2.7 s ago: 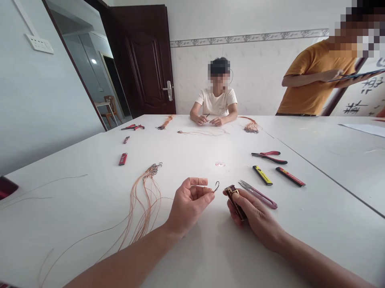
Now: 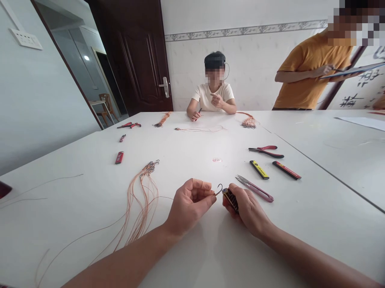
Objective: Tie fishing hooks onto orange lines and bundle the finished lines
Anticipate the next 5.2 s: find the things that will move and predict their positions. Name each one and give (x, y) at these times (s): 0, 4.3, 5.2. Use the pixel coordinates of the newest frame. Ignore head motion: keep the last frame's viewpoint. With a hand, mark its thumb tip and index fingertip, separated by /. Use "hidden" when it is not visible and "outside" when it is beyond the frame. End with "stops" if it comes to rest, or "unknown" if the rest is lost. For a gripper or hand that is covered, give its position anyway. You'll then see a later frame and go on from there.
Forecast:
gold and dark red lighter: (230, 199) (230, 207) (230, 207)
left hand: (215, 197)/(211, 190) (138, 159)/(139, 156) (144, 164)/(143, 162)
right hand: (230, 184)/(229, 208) outside/(130, 259) (133, 280)/(138, 268)

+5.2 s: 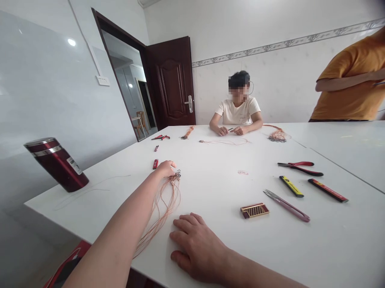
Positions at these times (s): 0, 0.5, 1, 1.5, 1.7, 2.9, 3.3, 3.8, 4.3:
fishing hook on orange line: hidden (175, 162) (176, 157) (222, 172) (223, 176) (219, 174) (228, 178) (244, 187) (246, 189)
left hand: (177, 170)/(176, 168) (178, 165)/(177, 162) (179, 154)/(177, 148) (224, 172)/(221, 161) (225, 173)/(222, 164) (223, 179)/(219, 172) (230, 184)/(226, 174) (247, 195)/(242, 183) (247, 194)/(242, 184)
right hand: (176, 258)/(179, 250) (176, 259)/(177, 249) (180, 246)/(176, 238) (224, 177)/(222, 178) (223, 178)/(222, 180) (223, 177)/(222, 181) (238, 186)/(238, 191) (248, 194)/(243, 194) (249, 194)/(247, 198)

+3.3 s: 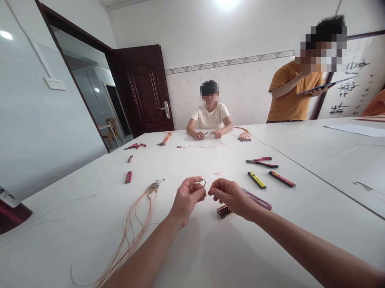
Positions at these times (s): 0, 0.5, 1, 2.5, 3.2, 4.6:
gold and dark red lighter: (224, 211) (224, 211) (224, 211) (231, 194) (235, 201) (235, 201)
fishing hook on orange line: (203, 183) (217, 190) (219, 191) (214, 186) (220, 191) (220, 192)
left hand: (205, 189)/(201, 179) (219, 197)/(215, 186) (219, 197)/(215, 187) (213, 190)/(207, 182) (217, 194)/(211, 186) (216, 195)/(211, 190)
right hand: (212, 190)/(213, 194) (220, 196)/(217, 197) (221, 196)/(220, 201) (233, 200)/(226, 201) (233, 187)/(232, 211) (232, 186)/(233, 210)

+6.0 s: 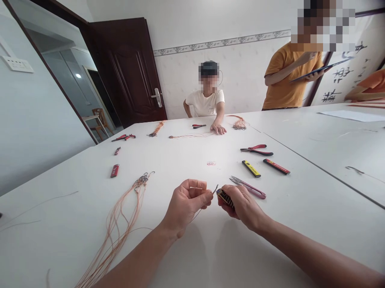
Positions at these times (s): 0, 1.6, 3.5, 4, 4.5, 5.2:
fishing hook on orange line: (215, 190) (213, 188) (372, 165) hidden hidden hidden
left hand: (212, 193)/(205, 188) (214, 196)/(211, 192) (204, 189)/(203, 183) (197, 189)/(200, 185) (152, 170)/(150, 168) (145, 163)/(145, 161)
right hand: (225, 188)/(226, 207) (215, 189)/(216, 198) (382, 144)/(376, 155) unknown

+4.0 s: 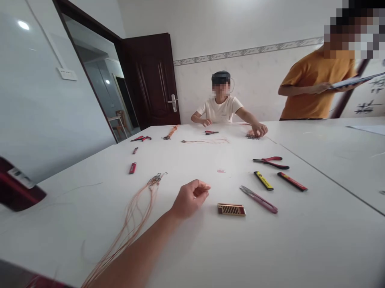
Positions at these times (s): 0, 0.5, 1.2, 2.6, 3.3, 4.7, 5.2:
gold and dark red lighter: (232, 210) (232, 210) (232, 210) (232, 210) (232, 210) (246, 193) (246, 206)
fishing hook on orange line: hidden hidden (159, 164) (226, 195) (225, 191) (231, 197) (228, 191)
left hand: (207, 193)/(210, 189) (165, 170)/(164, 167) (160, 163)/(159, 161) (227, 196)/(221, 187) (223, 196)/(219, 187) (228, 198)/(221, 195) (223, 193)/(217, 188)

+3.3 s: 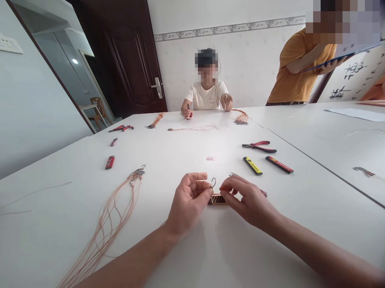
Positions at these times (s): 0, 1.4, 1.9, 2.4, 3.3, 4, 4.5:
gold and dark red lighter: (218, 199) (236, 183) (237, 199) (232, 198) (231, 199) (223, 197) (220, 199)
fishing hook on orange line: (213, 183) (220, 189) (216, 182) (218, 186) (220, 189) (215, 183) (220, 188)
left hand: (211, 189)/(206, 179) (216, 192)/(210, 188) (211, 186)/(204, 180) (212, 189)/(206, 182) (215, 192)/(208, 187) (210, 187)/(203, 182) (215, 194)/(210, 188)
right hand: (223, 193)/(220, 192) (225, 185)/(226, 192) (228, 182)/(231, 198) (228, 182)/(228, 206) (229, 188)/(230, 208) (220, 199)/(228, 202) (222, 196)/(218, 195)

